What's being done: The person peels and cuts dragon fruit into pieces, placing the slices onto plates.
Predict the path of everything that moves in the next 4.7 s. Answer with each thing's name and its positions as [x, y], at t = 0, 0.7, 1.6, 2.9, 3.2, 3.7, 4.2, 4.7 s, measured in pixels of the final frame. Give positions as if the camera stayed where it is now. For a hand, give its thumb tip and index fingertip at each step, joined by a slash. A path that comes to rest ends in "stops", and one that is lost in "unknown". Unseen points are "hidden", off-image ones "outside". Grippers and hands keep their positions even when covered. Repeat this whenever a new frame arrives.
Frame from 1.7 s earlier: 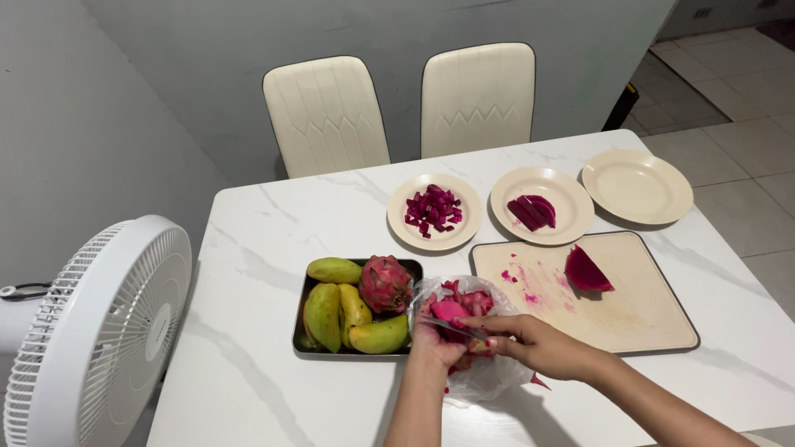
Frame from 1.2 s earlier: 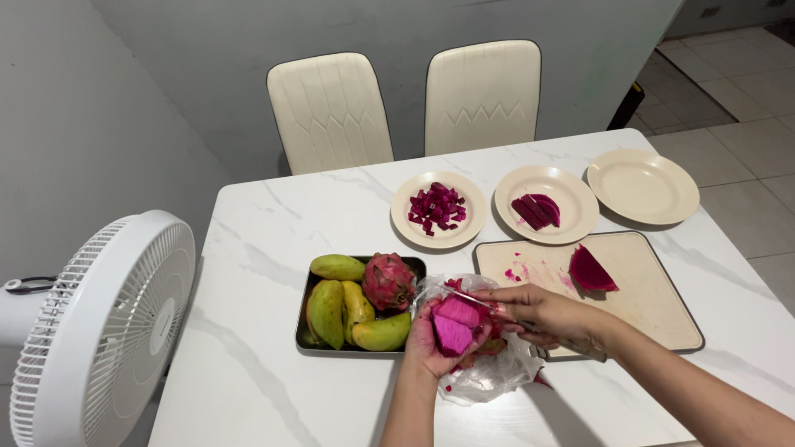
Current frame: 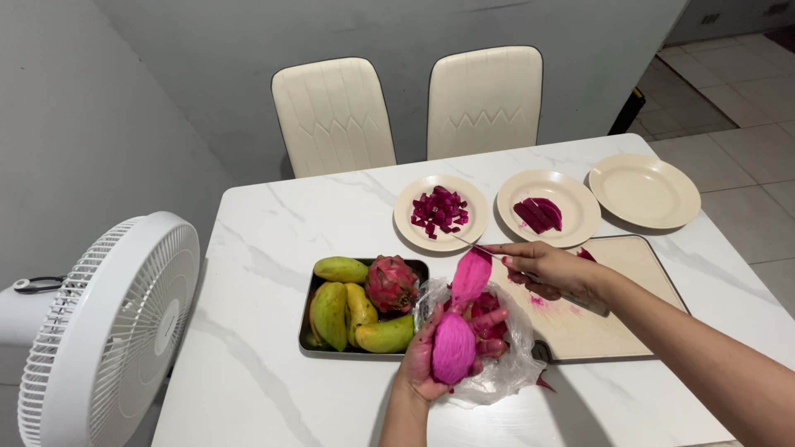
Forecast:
kitchen knife: [518, 268] [524, 337] [550, 266] [556, 228] [558, 228] [571, 217] [555, 229] [546, 227]
magenta dragon fruit wedge: [453, 346] [439, 323] [519, 230] [534, 221] [530, 230] [529, 227] [529, 222] [528, 220]
left hand: [435, 303]/[478, 295] [416, 310]/[443, 308] [505, 216]/[500, 206] [517, 207]/[525, 202] [516, 215]/[523, 211] [515, 211]/[517, 204] stops
right hand: [504, 260]/[483, 248] [496, 314]/[509, 337] [546, 272]/[538, 227] [553, 226]/[553, 197] [561, 234]/[549, 212] [566, 218]/[568, 186] [553, 224]/[542, 205] [547, 228]/[538, 205]

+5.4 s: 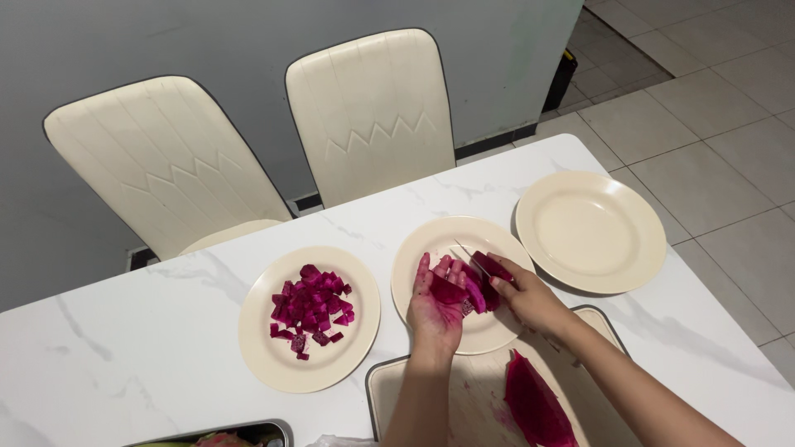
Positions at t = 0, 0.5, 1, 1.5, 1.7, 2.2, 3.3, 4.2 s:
kitchen knife: [497, 286] [520, 292] [496, 303] [497, 308] [497, 302] [488, 292] [503, 265] [535, 330]
magenta dragon fruit wedge: [447, 289] [446, 274] [455, 272] [454, 272] [455, 271] [457, 275] [460, 271] hidden
left hand: [422, 273]/[429, 254] [450, 268]/[451, 256] [433, 257]/[441, 241] [437, 241]/[445, 232] [438, 242]/[445, 234] [435, 255]/[452, 238] [439, 274]/[433, 249] [523, 365]/[490, 338]
right hand: [495, 283]/[490, 259] [517, 265]/[521, 284] [487, 279]/[484, 299] [487, 316]/[467, 262] [483, 312]/[457, 260] [479, 300]/[456, 256] [504, 275]/[484, 246] [537, 339]/[527, 320]

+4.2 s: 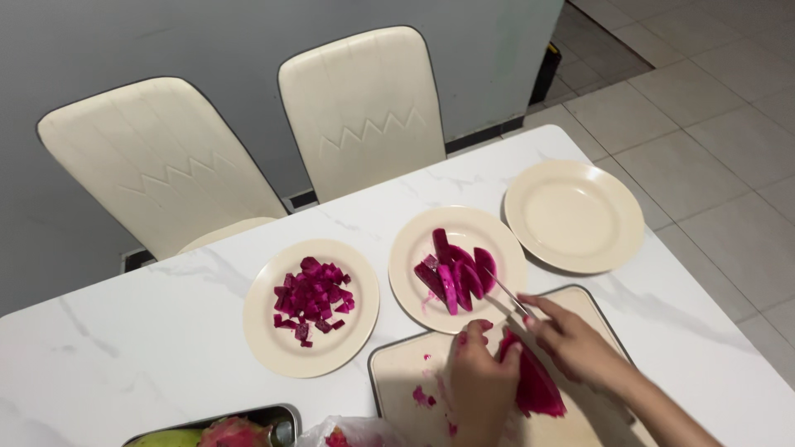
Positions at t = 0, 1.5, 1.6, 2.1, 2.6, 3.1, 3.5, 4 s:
kitchen knife: [528, 313] outside outside outside outside outside outside outside
dragon fruit wedge with pointed tip: [530, 376] outside outside outside outside outside outside outside
left hand: [517, 345]/[486, 321] [350, 415]/[370, 410] [353, 422]/[366, 412] [357, 438]/[379, 425] outside/[371, 443] outside/[390, 441] outside/[397, 435] outside/[396, 437]
right hand: [529, 321]/[520, 303] outside outside outside outside outside outside outside

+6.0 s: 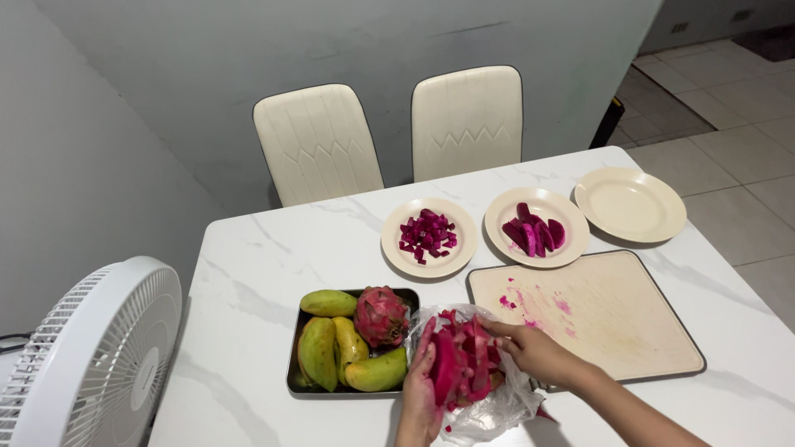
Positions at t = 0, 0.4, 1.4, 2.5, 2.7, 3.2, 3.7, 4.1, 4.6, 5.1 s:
kitchen knife: [507, 346] [497, 356] [492, 383] [493, 378] [493, 377] [491, 367] [497, 355] [506, 359] [541, 354] [520, 330]
dragon fruit wedge with pointed tip: [443, 365] [446, 358] [448, 365] [447, 374] [448, 373] [446, 360] [442, 365] [440, 371] [442, 383] [434, 362]
left hand: [432, 346]/[441, 329] [427, 336]/[448, 326] [435, 340]/[456, 324] [428, 356]/[443, 341] [430, 350]/[448, 334] [429, 335]/[444, 323] [433, 342]/[466, 319] [434, 340]/[468, 325] [448, 363]/[481, 338] [427, 340]/[429, 334]
right hand: [496, 341]/[471, 320] [483, 362]/[476, 309] [488, 392]/[459, 344] [490, 390]/[464, 348] [480, 384]/[462, 330] [480, 377]/[469, 320] [491, 364]/[470, 323] [494, 363]/[470, 332] [509, 347]/[482, 351] [505, 333]/[483, 309]

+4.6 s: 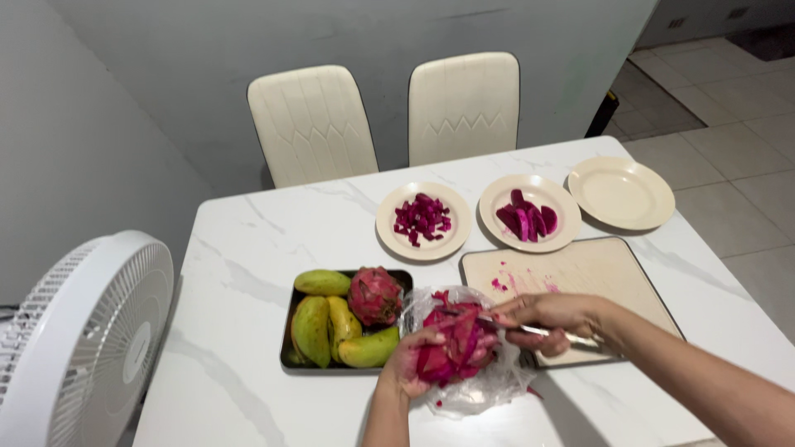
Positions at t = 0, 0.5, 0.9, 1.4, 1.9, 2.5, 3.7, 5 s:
kitchen knife: [532, 330] [512, 311] [504, 308] [493, 344] [493, 338] [490, 339] [488, 327] [489, 323]
dragon fruit wedge with pointed tip: [435, 358] [426, 340] [445, 325] [447, 314] [449, 315] [448, 316] [452, 322] [452, 326]
left hand: [441, 338]/[473, 315] [420, 319]/[423, 314] [423, 302]/[432, 292] [429, 292]/[452, 290] [429, 295]/[452, 293] [432, 294]/[453, 294] [438, 293]/[452, 292] [437, 294]/[462, 279]
right hand: [501, 323]/[474, 328] [497, 313]/[476, 290] [491, 314]/[480, 261] [481, 356]/[451, 296] [487, 350]/[456, 302] [490, 351]/[463, 310] [476, 336]/[460, 277] [480, 330]/[460, 292]

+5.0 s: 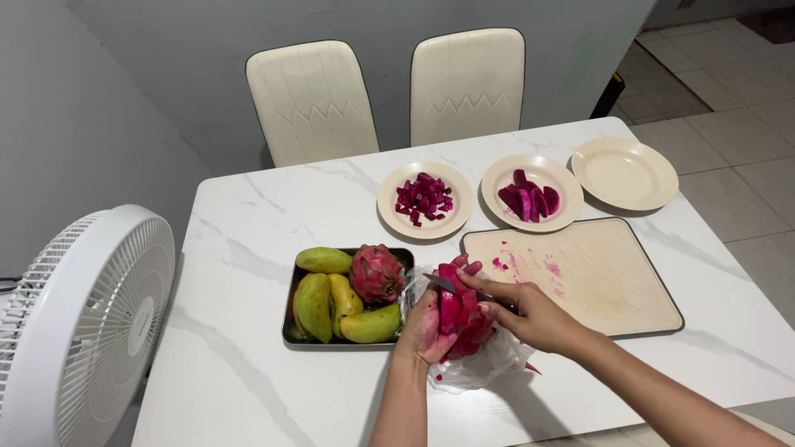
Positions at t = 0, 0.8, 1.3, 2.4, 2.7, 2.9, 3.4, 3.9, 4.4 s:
kitchen knife: [489, 300] [490, 296] [511, 303] [484, 326] [481, 323] [482, 319] [484, 309] [488, 299] [500, 295]
dragon fruit wedge with pointed tip: [453, 304] [457, 309] [444, 324] [439, 310] [438, 313] [440, 312] [442, 319] [438, 326] [436, 321]
left hand: [438, 273]/[464, 258] [441, 281]/[467, 272] [425, 293]/[450, 284] [426, 287]/[439, 268] [421, 289]/[437, 268] [425, 288]/[445, 278] [423, 299]/[442, 289] [424, 308]/[441, 294] [418, 303]/[437, 283]
right hand: [481, 308]/[461, 271] [484, 301]/[463, 276] [516, 310]/[479, 282] [474, 334]/[448, 290] [471, 328]/[448, 292] [476, 326]/[452, 289] [470, 317]/[447, 280] [473, 295]/[453, 274] [494, 301]/[483, 262]

